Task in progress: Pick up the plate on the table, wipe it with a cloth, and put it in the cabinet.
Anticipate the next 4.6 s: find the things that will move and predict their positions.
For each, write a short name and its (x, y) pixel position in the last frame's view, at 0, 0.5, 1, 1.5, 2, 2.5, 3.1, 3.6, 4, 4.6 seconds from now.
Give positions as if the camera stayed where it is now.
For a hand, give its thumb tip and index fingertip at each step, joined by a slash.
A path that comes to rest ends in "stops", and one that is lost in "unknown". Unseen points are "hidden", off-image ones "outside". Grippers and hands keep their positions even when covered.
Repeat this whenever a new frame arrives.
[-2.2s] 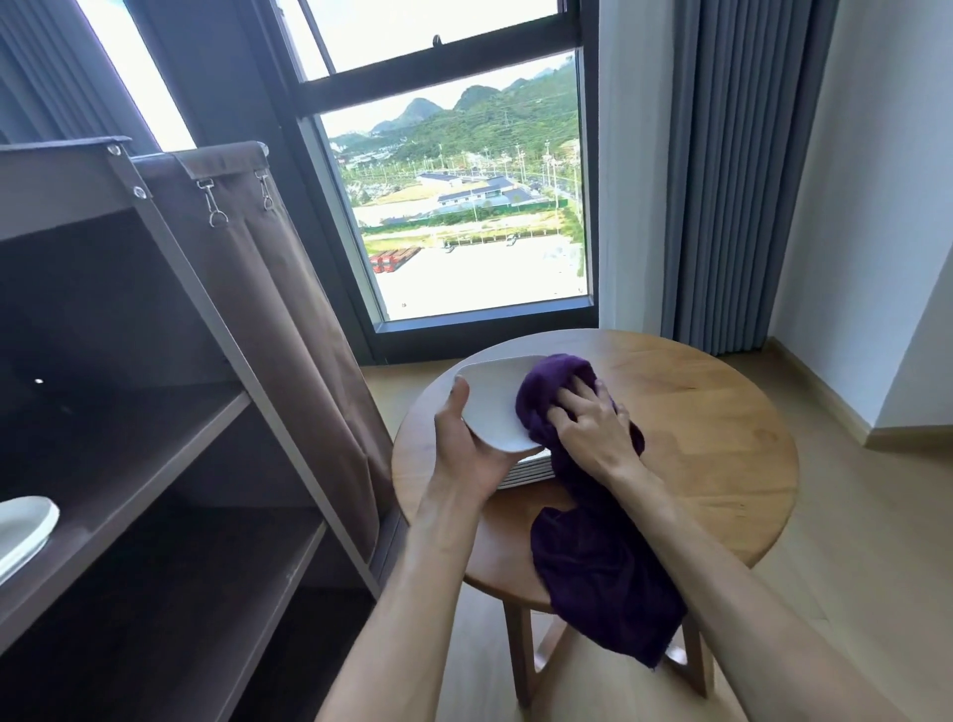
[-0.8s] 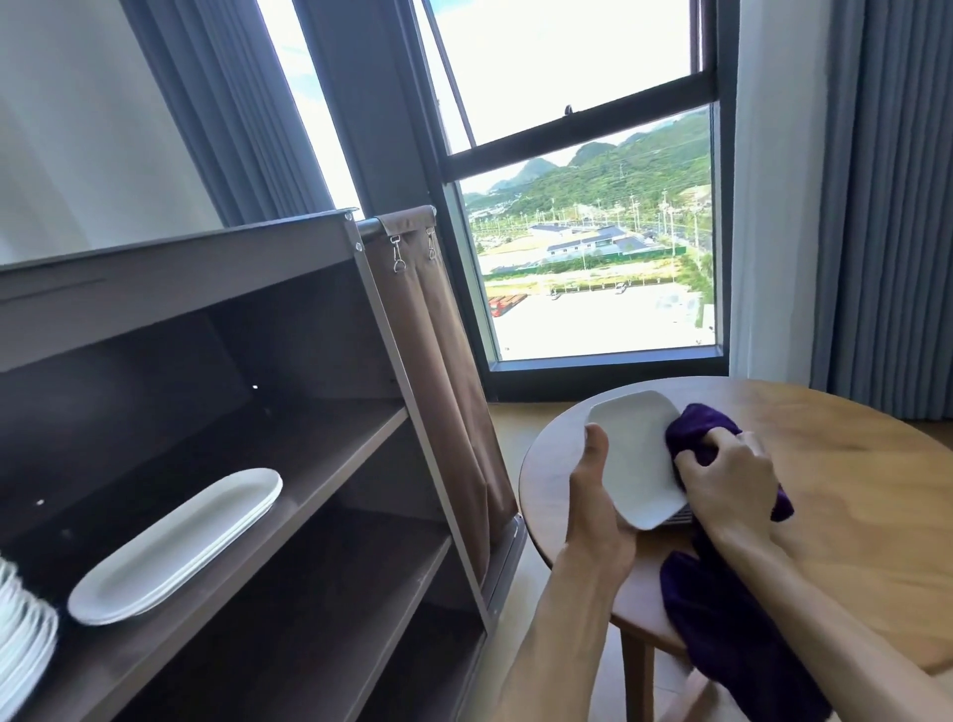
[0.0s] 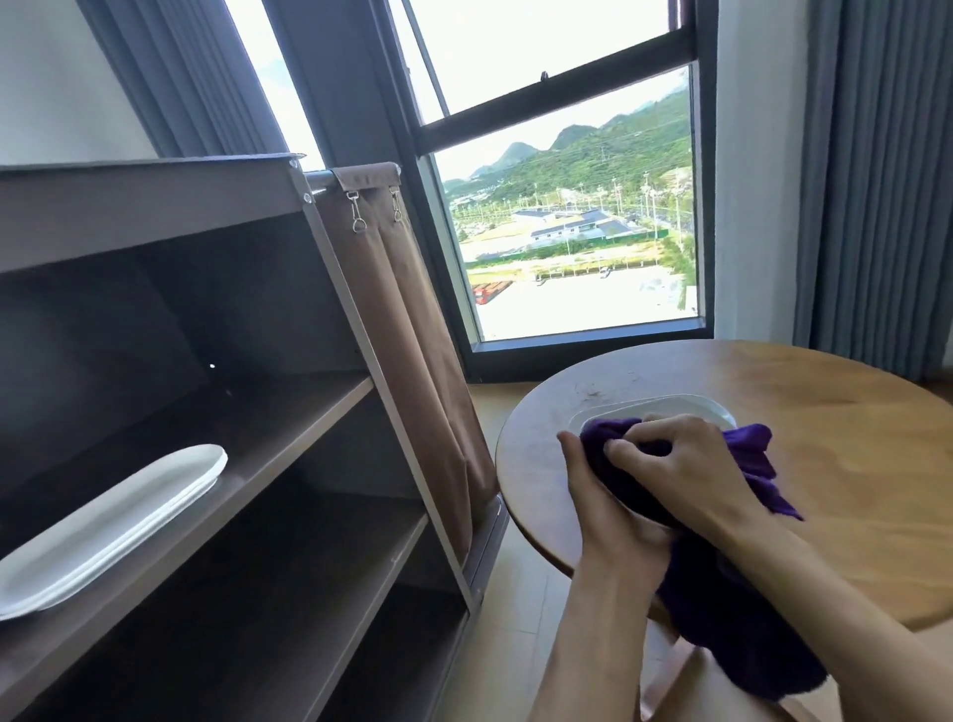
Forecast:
white oval plate: (643, 484) (640, 502) (616, 464) (592, 426) (619, 403) (617, 387) (585, 351) (629, 361) (632, 387) (614, 385)
purple cloth: (715, 566) (739, 560) (699, 557) (701, 544) (694, 526) (696, 529) (667, 511) (671, 489) (692, 499) (683, 508)
left hand: (600, 420)/(667, 428) (619, 452)/(680, 444) (580, 398)/(641, 397) (567, 426)/(602, 410) (602, 433)/(616, 394) (627, 413)/(609, 399) (599, 404)/(581, 379) (618, 424)/(587, 406) (593, 409)/(572, 376) (592, 380)/(589, 365)
right hand: (608, 443)/(610, 470) (646, 455)/(666, 479) (591, 408)/(587, 419) (637, 418)/(654, 397) (643, 424)/(655, 410) (659, 407)/(671, 421) (634, 384)/(642, 383) (653, 396)/(655, 398) (693, 399)/(705, 395) (661, 420)/(672, 410)

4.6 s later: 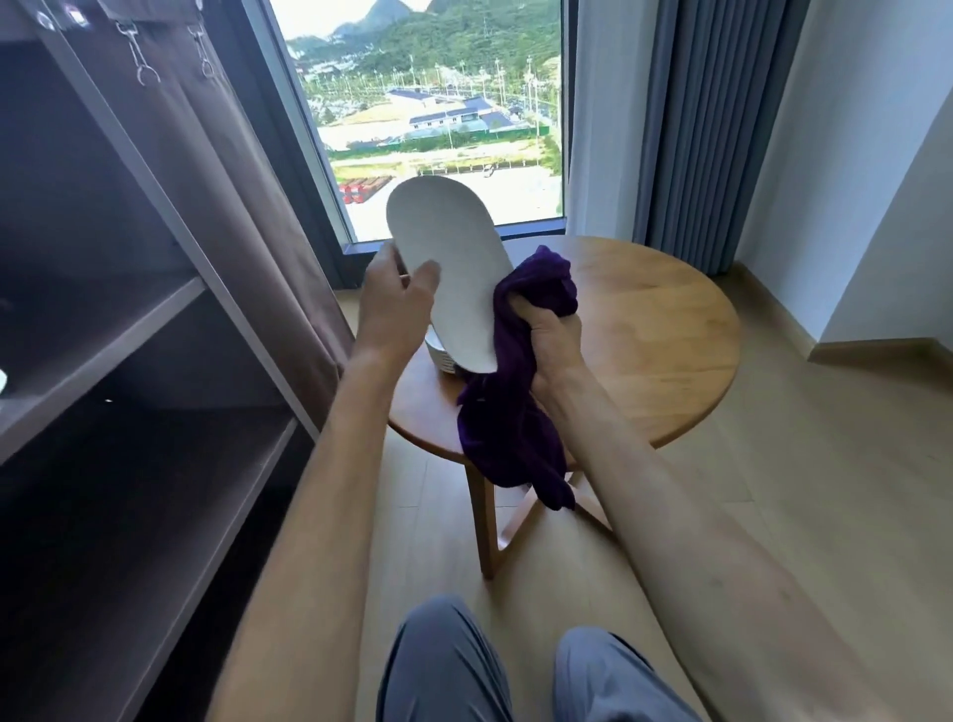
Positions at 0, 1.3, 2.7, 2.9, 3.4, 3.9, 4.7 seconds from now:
white oval plate: (454, 272) (451, 277) (459, 306) (417, 243) (464, 289) (511, 299) (474, 298)
purple cloth: (514, 380) (520, 377) (499, 395) (498, 382) (512, 398) (525, 391) (523, 406)
left hand: (429, 267)/(427, 252) (417, 253)/(420, 243) (442, 245)/(475, 255) (395, 221)/(454, 272) (428, 245)/(503, 274) (506, 225)/(488, 256) (433, 274)/(479, 261)
right hand: (497, 305)/(508, 296) (508, 314)/(512, 301) (474, 255)/(441, 265) (462, 265)/(462, 294) (479, 308)/(502, 331) (537, 232)/(516, 241) (529, 271)/(529, 264)

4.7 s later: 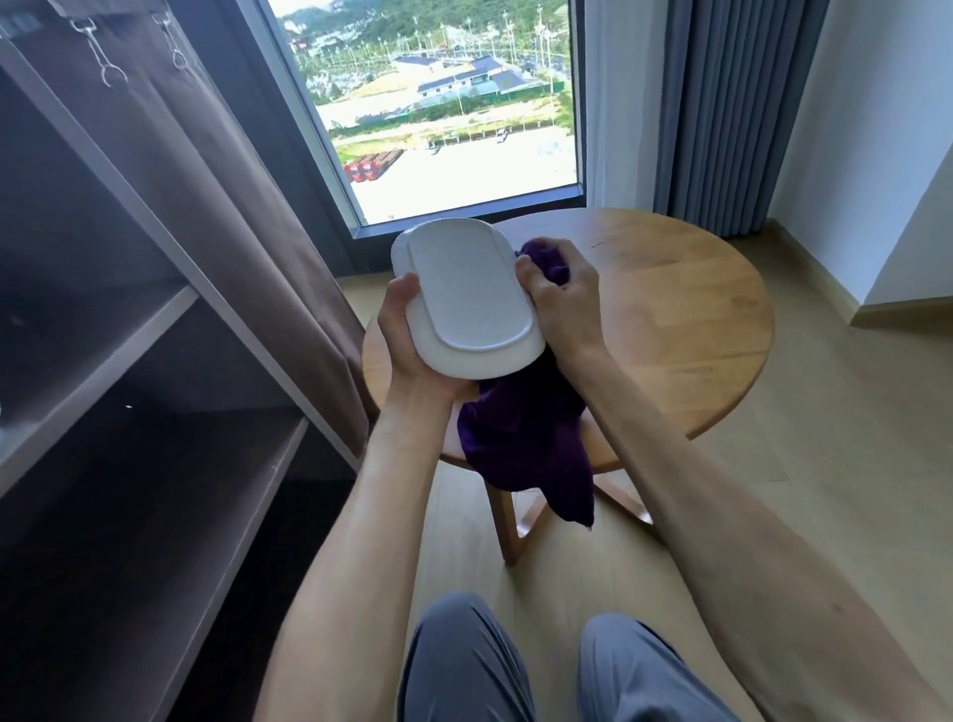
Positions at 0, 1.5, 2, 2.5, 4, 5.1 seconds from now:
white oval plate: (468, 298) (467, 327) (458, 308) (448, 290) (69, 354) outside
purple cloth: (529, 409) (547, 380) (526, 406) (544, 385) (558, 401) (558, 401)
left hand: (420, 275)/(471, 256) (437, 296)/(473, 265) unknown
right hand: (528, 262)/(529, 254) (481, 221)/(470, 223) (506, 305)/(493, 310) (540, 243)/(529, 239) (20, 277)/(44, 287) outside

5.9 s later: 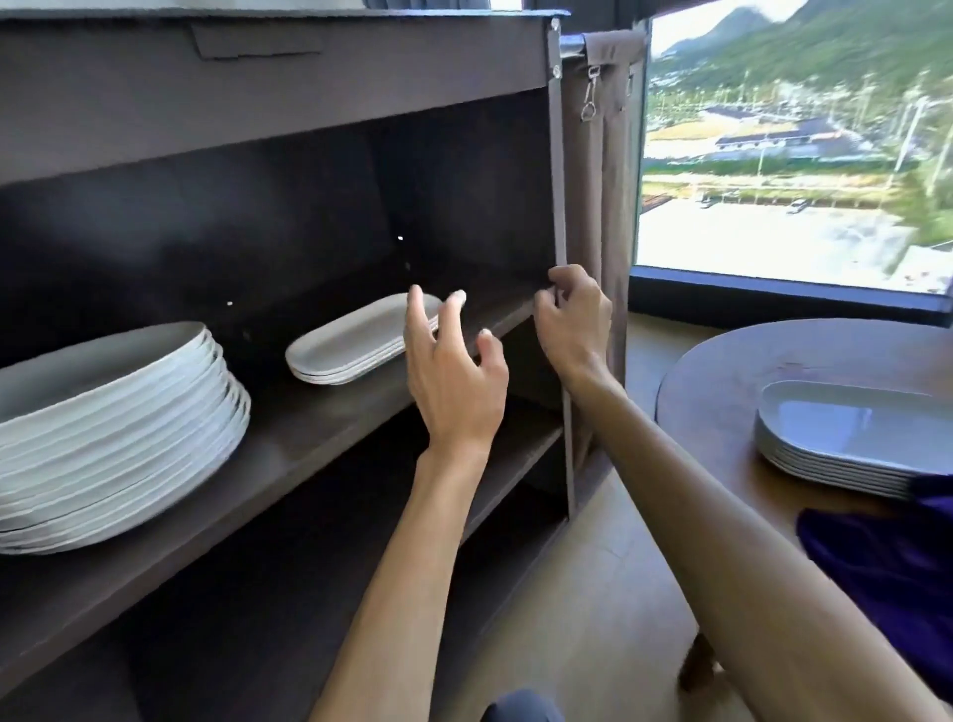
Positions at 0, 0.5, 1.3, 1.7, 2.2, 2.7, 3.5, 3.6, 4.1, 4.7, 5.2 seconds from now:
white oval plate: (864, 426) (864, 426) (875, 408) (903, 393) (898, 355) (861, 361) (866, 355) (870, 351) (888, 392) (882, 408) (876, 397)
purple cloth: (890, 566) (890, 566) outside (897, 546) (870, 503) (877, 514) (869, 503) (873, 500) (907, 502) (888, 521) (889, 506)
left hand: (483, 334)/(459, 297) (774, 415)/(736, 401) (807, 370)/(803, 376) (816, 371)/(909, 389) (824, 366)/(914, 409) (832, 367)/(809, 349) (799, 361)/(797, 336) (813, 352)/(792, 331) (880, 361)/(890, 396) (851, 372)/(893, 362) (858, 372)/(870, 366)
right hand: (545, 290)/(548, 271) outside outside (864, 407)/(876, 398) (933, 404)/(949, 400) outside outside outside outside outside outside

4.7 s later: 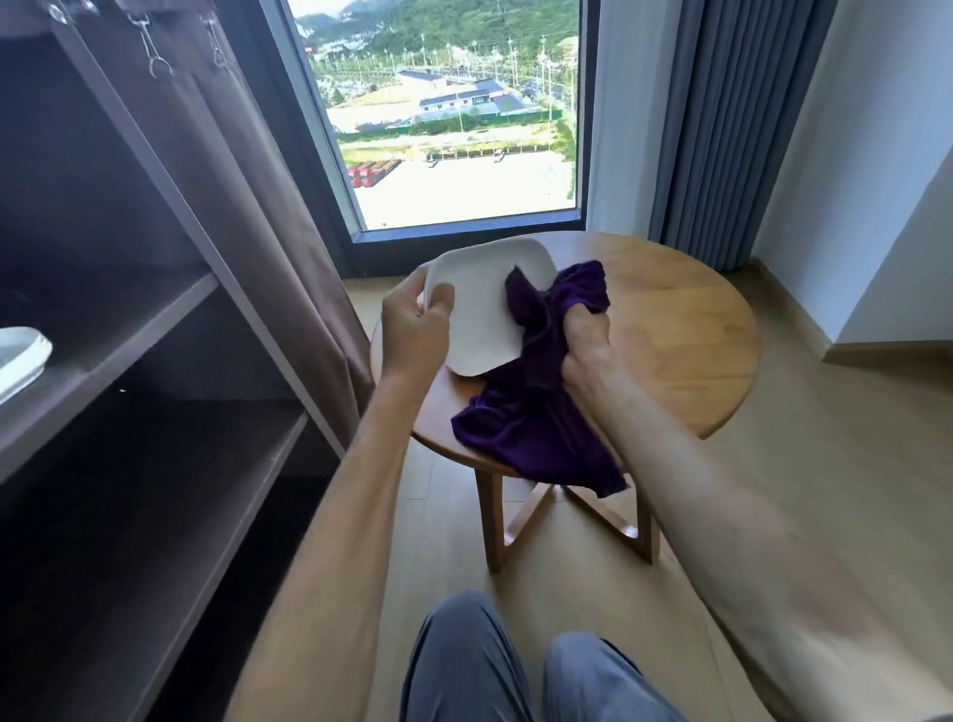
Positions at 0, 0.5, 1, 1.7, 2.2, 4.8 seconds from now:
white oval plate: (488, 302) (472, 295) (501, 252) (451, 296) (485, 254) (500, 291)
purple cloth: (539, 380) (531, 368) (513, 344) (527, 355) (508, 349) (566, 316)
left hand: (441, 282)/(460, 266) (444, 281)/(460, 273) (393, 246)/(447, 230) (408, 261)/(461, 253) (389, 233)/(440, 242) (484, 339)/(510, 347)
right hand: (554, 302)/(555, 295) (530, 280)/(527, 257) (428, 244)/(428, 269) (472, 255)/(486, 259) (427, 255)/(424, 288) (556, 156)/(558, 215)

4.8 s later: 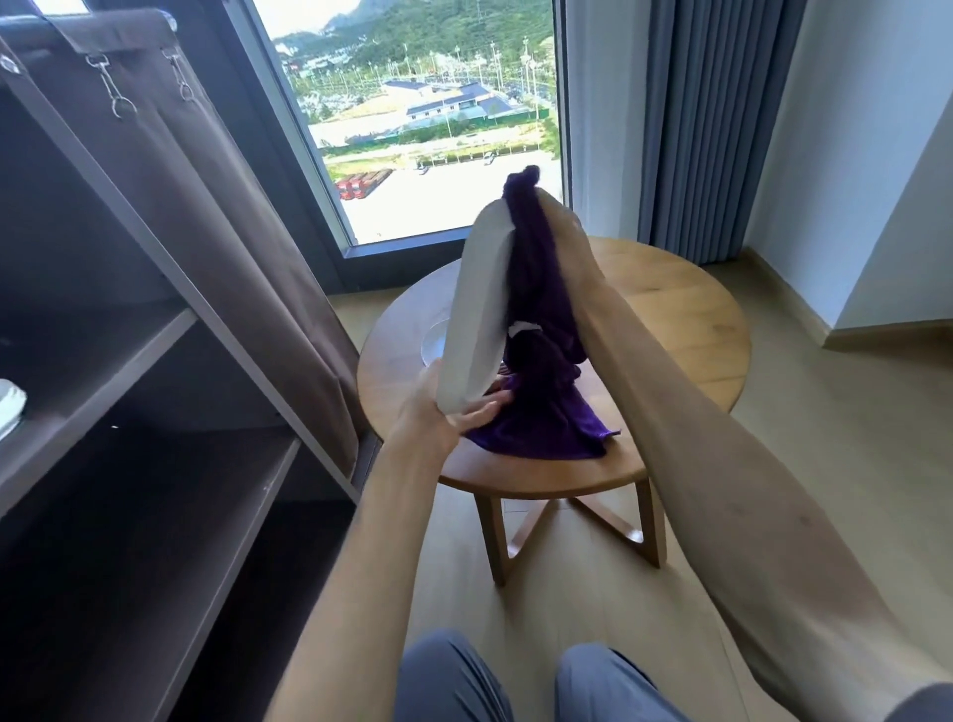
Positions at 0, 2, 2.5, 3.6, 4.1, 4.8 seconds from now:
white oval plate: (476, 310) (448, 270) (428, 268) (381, 316) outside outside
purple cloth: (541, 335) (518, 369) (515, 370) (522, 408) stops
left hand: (463, 359)/(490, 366) (423, 303)/(411, 293) (423, 287)/(408, 298) (396, 354)/(323, 312) outside outside
right hand: (519, 173)/(527, 231) (522, 273)/(522, 284) (488, 245)/(492, 282) (464, 298)/(460, 264) (70, 282)/(87, 307) outside

